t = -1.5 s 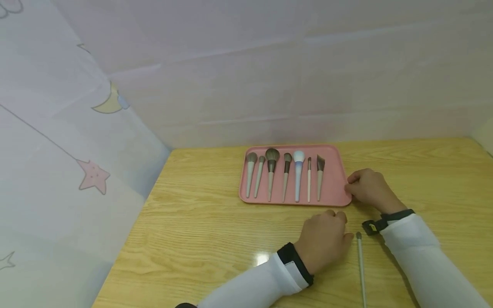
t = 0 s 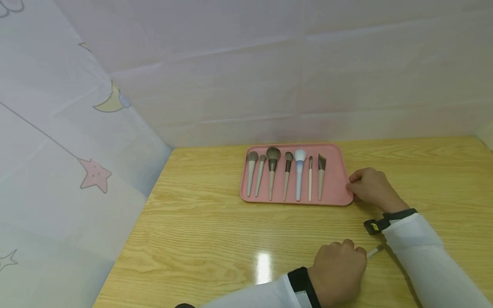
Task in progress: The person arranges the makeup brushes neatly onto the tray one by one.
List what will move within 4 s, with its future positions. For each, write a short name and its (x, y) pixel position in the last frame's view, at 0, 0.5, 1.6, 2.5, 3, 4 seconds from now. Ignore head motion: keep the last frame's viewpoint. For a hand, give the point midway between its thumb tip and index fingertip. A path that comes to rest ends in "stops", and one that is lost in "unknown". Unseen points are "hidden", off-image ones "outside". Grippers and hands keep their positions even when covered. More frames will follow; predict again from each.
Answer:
long thin eyeshadow brush with small brown tip: (370, 254) (369, 252) (366, 251) (349, 225) (339, 196) hidden
left hand: (364, 270) (363, 270) (360, 270) (343, 241) (335, 210) unknown

